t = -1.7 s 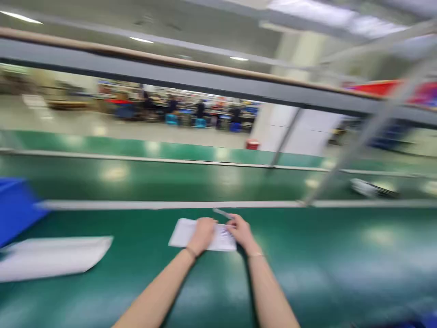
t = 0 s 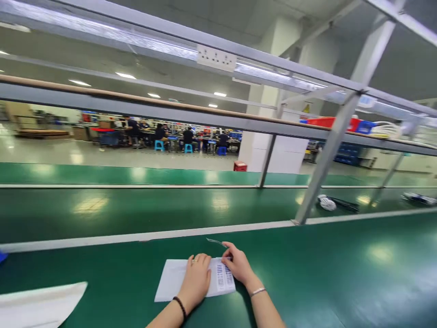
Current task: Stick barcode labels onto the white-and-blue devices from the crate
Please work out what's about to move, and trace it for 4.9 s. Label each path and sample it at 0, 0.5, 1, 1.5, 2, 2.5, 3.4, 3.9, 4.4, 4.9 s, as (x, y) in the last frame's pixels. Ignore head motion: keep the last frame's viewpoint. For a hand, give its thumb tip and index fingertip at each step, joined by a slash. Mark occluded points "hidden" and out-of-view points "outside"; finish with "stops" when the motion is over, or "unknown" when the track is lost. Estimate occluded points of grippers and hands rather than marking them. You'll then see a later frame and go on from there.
barcode label: (216, 241) (214, 243) (215, 244) (214, 244) (214, 244) (220, 231) hidden hidden (227, 221) (231, 218)
left hand: (205, 268)/(211, 259) (210, 275)/(212, 261) (212, 276)/(213, 263) (211, 277)/(213, 263) stops
right hand: (224, 260)/(220, 244) (223, 259)/(221, 246) (223, 259)/(222, 247) (223, 259)/(221, 247) (223, 259)/(220, 247) (224, 258)/(224, 238) (240, 244)/(230, 265) unknown

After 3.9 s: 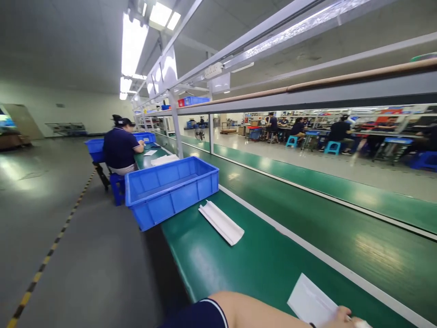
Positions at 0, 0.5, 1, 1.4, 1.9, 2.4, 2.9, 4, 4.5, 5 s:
barcode label: hidden outside outside outside outside outside outside (403, 294) outside (421, 285)

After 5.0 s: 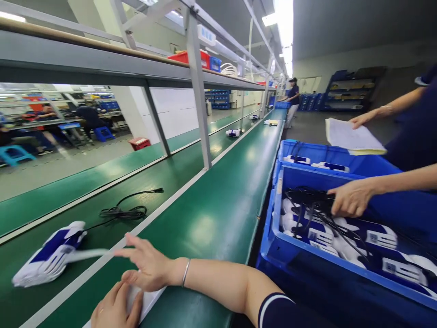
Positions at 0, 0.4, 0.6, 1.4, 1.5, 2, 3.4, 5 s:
barcode label: (89, 254) (127, 324) (122, 240) outside (99, 286) (74, 312) (68, 313) outside
right hand: (118, 281)/(112, 260) (133, 286)/(130, 295) (146, 260)/(129, 253) (139, 267)/(124, 313) (140, 267)/(117, 284) (131, 292)/(109, 306) (114, 296)/(102, 308) (115, 308)/(111, 314)

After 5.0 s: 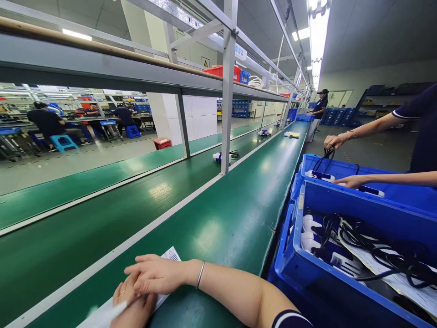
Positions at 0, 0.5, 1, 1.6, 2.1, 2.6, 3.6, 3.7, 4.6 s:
barcode label: (115, 312) (133, 325) (134, 320) (146, 210) (189, 162) (195, 158) outside outside outside
white-and-blue device with black cord: (219, 157) (219, 157) (219, 157) (219, 157) (219, 157) (160, 162) hidden hidden outside
right hand: (135, 290)/(131, 295) (134, 295)/(137, 306) (138, 288)/(136, 307) (148, 268)/(157, 217) (194, 186)/(193, 168) (191, 181)/(198, 162) (129, 303)/(130, 300) (116, 325)/(115, 325) outside

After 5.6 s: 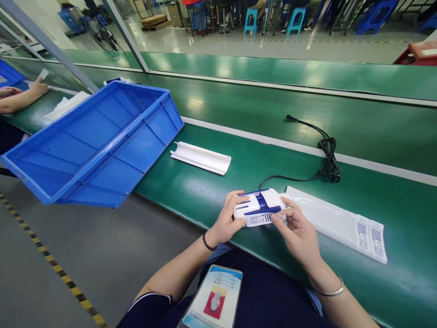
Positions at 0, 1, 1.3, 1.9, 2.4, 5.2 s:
right hand: (272, 217)/(275, 217) (272, 217)/(276, 219) (271, 216)/(275, 219) (272, 215)/(276, 219) (273, 215)/(285, 201) unknown

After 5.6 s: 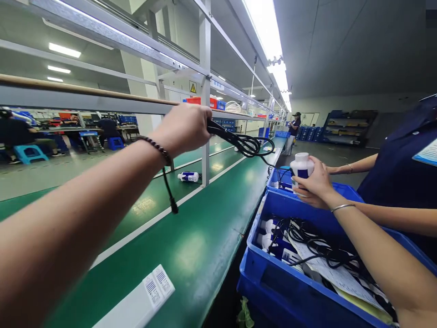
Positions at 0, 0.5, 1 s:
white-and-blue device with black cord: (302, 172) (354, 108) hidden
left hand: (209, 134)/(207, 130) (254, 193)/(258, 179) (154, 283)/(146, 272)
right hand: (295, 177)/(311, 158) (278, 183)/(273, 171) (185, 239)/(175, 239)

